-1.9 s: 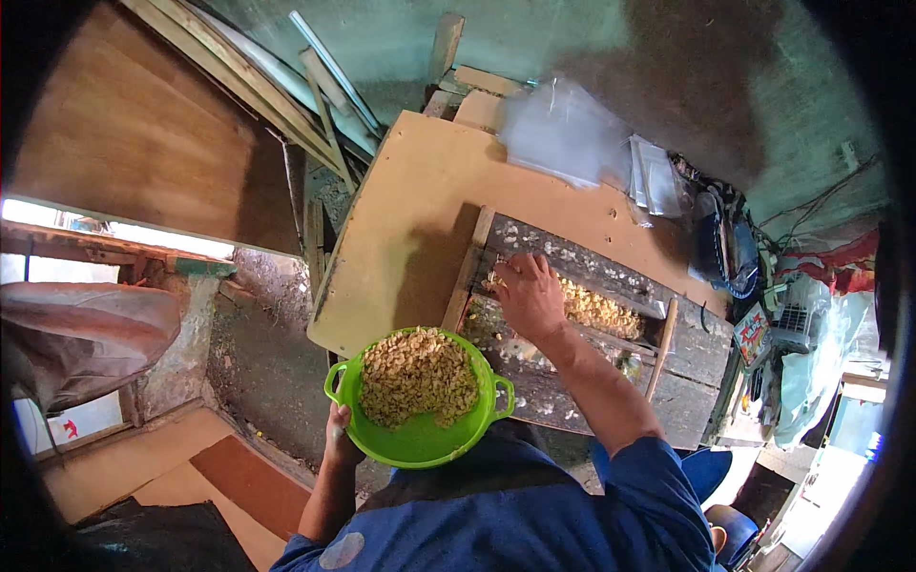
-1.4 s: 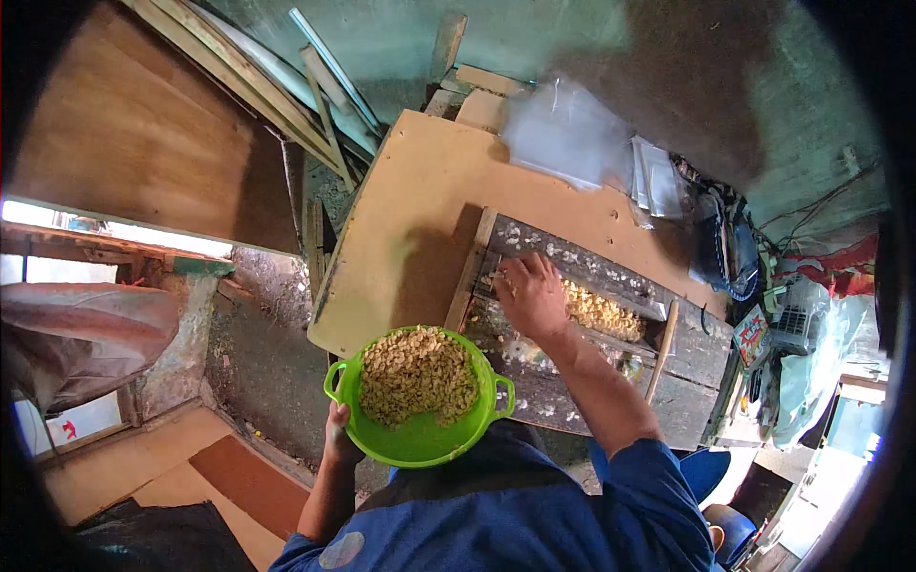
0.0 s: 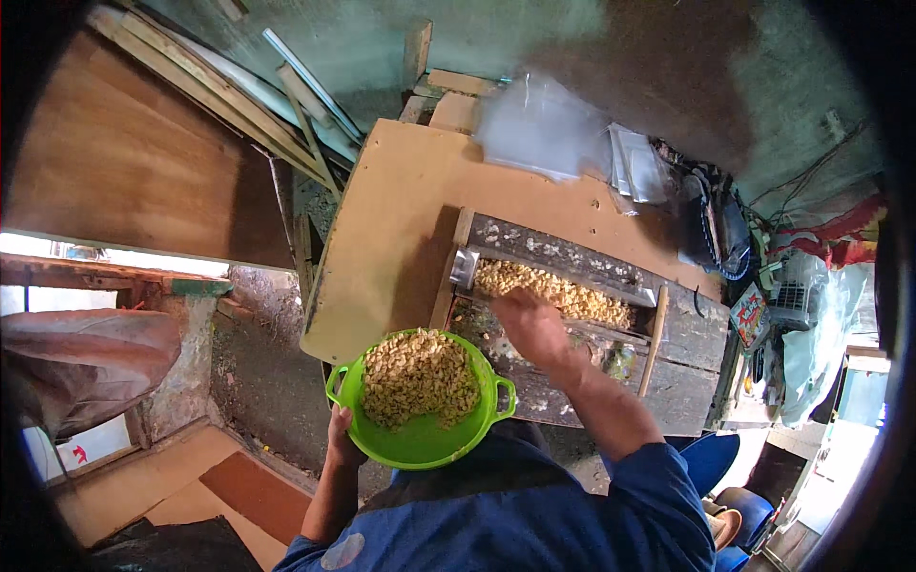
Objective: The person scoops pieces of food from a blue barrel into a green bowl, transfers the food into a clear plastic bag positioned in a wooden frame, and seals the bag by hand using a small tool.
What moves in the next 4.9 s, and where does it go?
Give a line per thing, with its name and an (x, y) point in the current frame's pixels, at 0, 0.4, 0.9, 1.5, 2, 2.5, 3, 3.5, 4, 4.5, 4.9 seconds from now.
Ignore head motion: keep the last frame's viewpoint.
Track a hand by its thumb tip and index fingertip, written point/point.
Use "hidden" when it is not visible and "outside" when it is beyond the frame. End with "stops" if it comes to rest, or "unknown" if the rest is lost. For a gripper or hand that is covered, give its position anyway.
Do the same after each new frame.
green plastic bowl with handles: (421, 399) (422, 396) (432, 386) (434, 359) (442, 355) (490, 340) (529, 359) (525, 359) (536, 365) (565, 366) (590, 365)
left hand: (342, 407)/(362, 376) (349, 400)/(370, 375) (377, 397)/(388, 375) (347, 364)/(379, 335) (351, 356)/(382, 328) (406, 326)/(431, 310) (458, 317)/(481, 318) (439, 308)/(468, 312) (456, 311)/(485, 313) (495, 310)/(524, 316) (528, 314)/(554, 320)
right hand: (505, 315)/(496, 305) (564, 313)/(569, 296) (569, 352)/(560, 331) (571, 335)/(573, 315) (567, 347)/(566, 324) (569, 364)/(591, 315) (596, 382)/(597, 326) (592, 370)/(597, 328) (605, 371)/(606, 331) (632, 373)/(635, 340) (657, 375)/(654, 345)

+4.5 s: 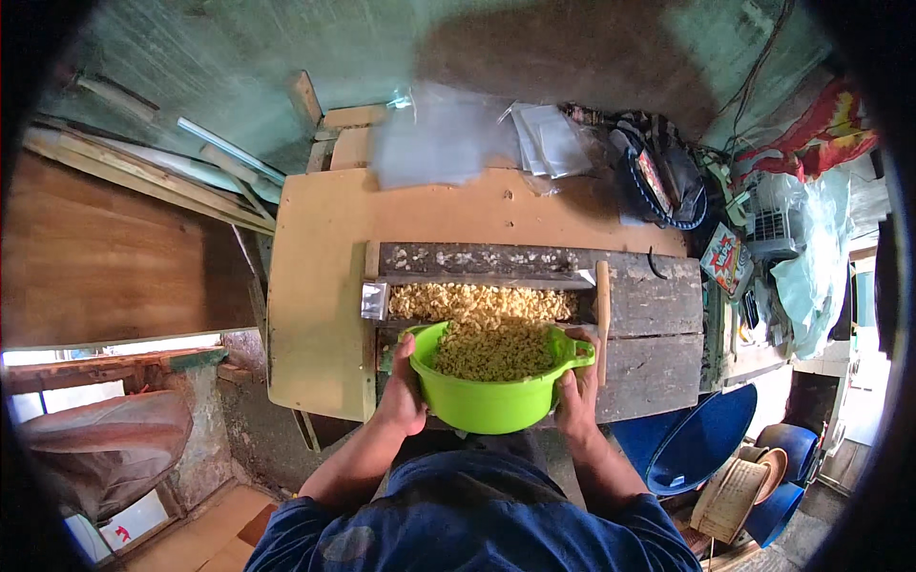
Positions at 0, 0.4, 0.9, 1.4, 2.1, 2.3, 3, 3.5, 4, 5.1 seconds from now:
green plastic bowl with handles: (491, 375) (519, 368) (544, 370) (542, 368) (490, 397) (442, 406) (379, 421) (380, 408) (365, 406) (360, 405)
left hand: (404, 335)/(446, 331) (436, 332)/(477, 328) (466, 323)/(503, 324) (467, 320)/(501, 322) (411, 389)/(430, 362) (375, 416)/(379, 378) (335, 448)/(319, 401) (327, 428)/(320, 385) (308, 429)/(316, 387) (308, 431)/(313, 387)
right hand: (562, 370)/(571, 329) (594, 366)/(598, 328) (617, 364)/(624, 330) (617, 360)/(620, 328) (583, 421)/(575, 368) (523, 412)/(536, 377) (336, 399)/(338, 406) (378, 367)/(364, 380) (432, 271)/(428, 270) (421, 297)/(420, 279)

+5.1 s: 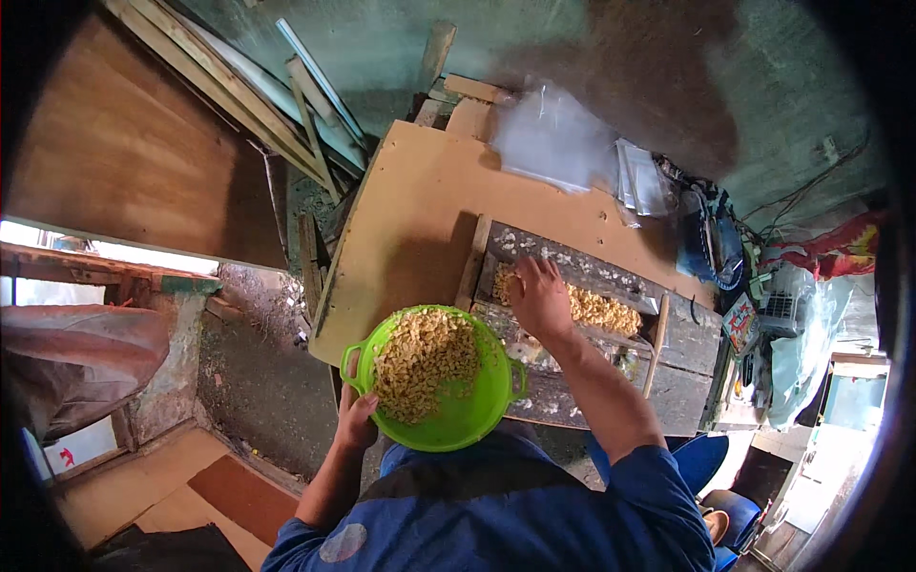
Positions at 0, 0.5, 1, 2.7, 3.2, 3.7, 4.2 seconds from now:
green plastic bowl with handles: (432, 378) (431, 379) (435, 379) (452, 383) (459, 385) stops
left hand: (372, 397)/(371, 348) (368, 396)/(366, 349) (368, 393)/(368, 350) (383, 393)/(390, 358) (392, 395)/(397, 359) (390, 397)/(392, 363) (394, 403)/(395, 366)
right hand: (514, 283)/(516, 266) (511, 300)/(513, 282) (525, 303)/(527, 286) (595, 324)/(599, 310) (615, 329)/(619, 314) (640, 330)/(639, 319) (579, 310)/(574, 285)

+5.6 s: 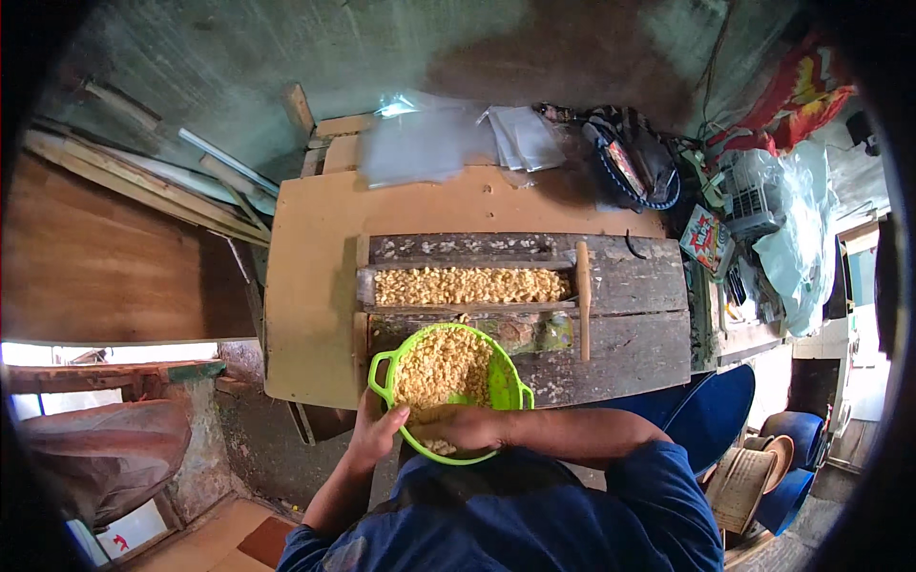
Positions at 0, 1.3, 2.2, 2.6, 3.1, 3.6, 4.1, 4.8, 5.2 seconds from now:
green plastic bowl with handles: (451, 393) (471, 376) (492, 381) (475, 379) (469, 380) (468, 380) (471, 381) (489, 380) (495, 386)
left hand: (406, 405)/(400, 365) (433, 403)/(419, 361) (452, 405)/(439, 368) (435, 405)/(419, 363) (428, 408)/(408, 364) (429, 408)/(407, 366) (432, 409)/(410, 366) (465, 414)/(434, 369) (460, 413)/(445, 376)
right hand: (416, 431)/(409, 426) (524, 330)/(514, 323) (502, 331)/(479, 340) (544, 257)/(539, 257) (557, 286)/(554, 273) (566, 287)/(563, 282) (588, 287)/(575, 281) (490, 346)/(484, 336) (500, 336)/(482, 343)

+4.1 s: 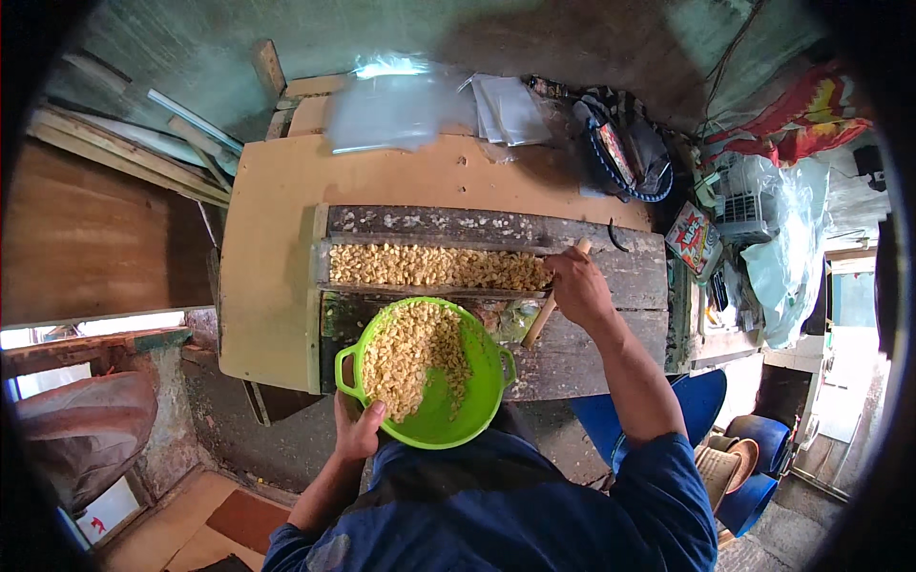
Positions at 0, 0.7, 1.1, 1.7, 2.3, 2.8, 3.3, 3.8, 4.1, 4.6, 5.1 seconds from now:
green plastic bowl with handles: (428, 372) (448, 370) (454, 378) (437, 375) stops
left hand: (384, 401)/(364, 351) (420, 406)/(390, 355) (415, 405)/(401, 363) (395, 407)/(379, 354) (390, 405)/(369, 354) (389, 407)/(368, 356) stops
right hand: (563, 276)/(549, 268) (452, 332)/(446, 320) (462, 323)/(443, 329) (524, 255)/(528, 255) (527, 275)/(524, 258) (557, 265)/(554, 260) (536, 268)/(534, 259) (552, 276)/(535, 267) (562, 282)/(546, 275) (571, 278)/(555, 270) (552, 282)/(534, 270)

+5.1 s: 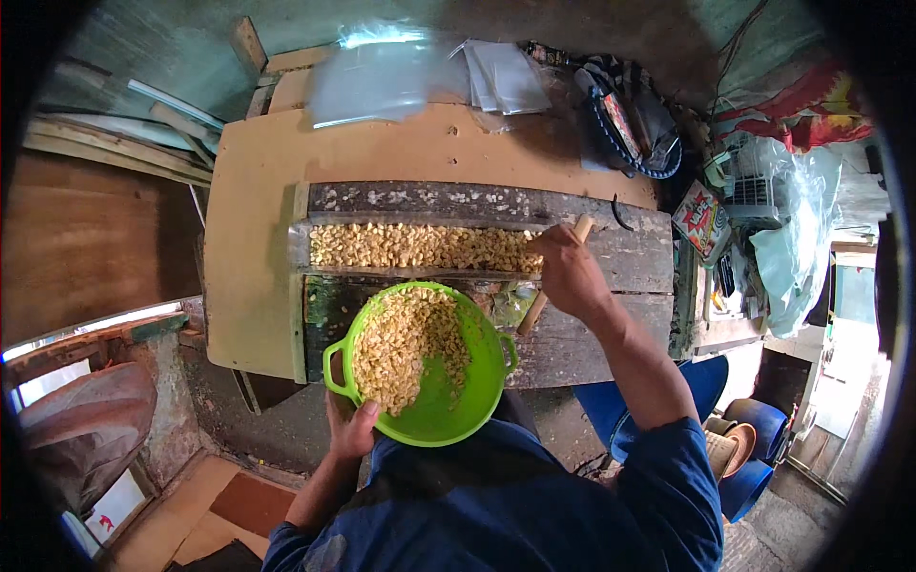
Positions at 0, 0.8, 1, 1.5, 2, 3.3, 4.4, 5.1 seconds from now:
green plastic bowl with handles: (422, 363) (423, 366) (428, 371) (426, 367) (417, 367) (405, 367) (412, 369) (300, 372)
left hand: (373, 400)/(352, 348) (379, 403)/(358, 350) (384, 403)/(368, 352) (381, 401)/(366, 349) (373, 398)/(360, 348) (356, 403)/(336, 349) (359, 407)/(342, 355) (245, 417)/(250, 378)
right hand: (551, 261)/(532, 248) (444, 364)/(434, 336) (438, 395)/(429, 363) (485, 267)/(483, 256) (536, 237)/(532, 225) (548, 247)/(545, 237) (502, 297)/(503, 288) (540, 233)/(537, 221)

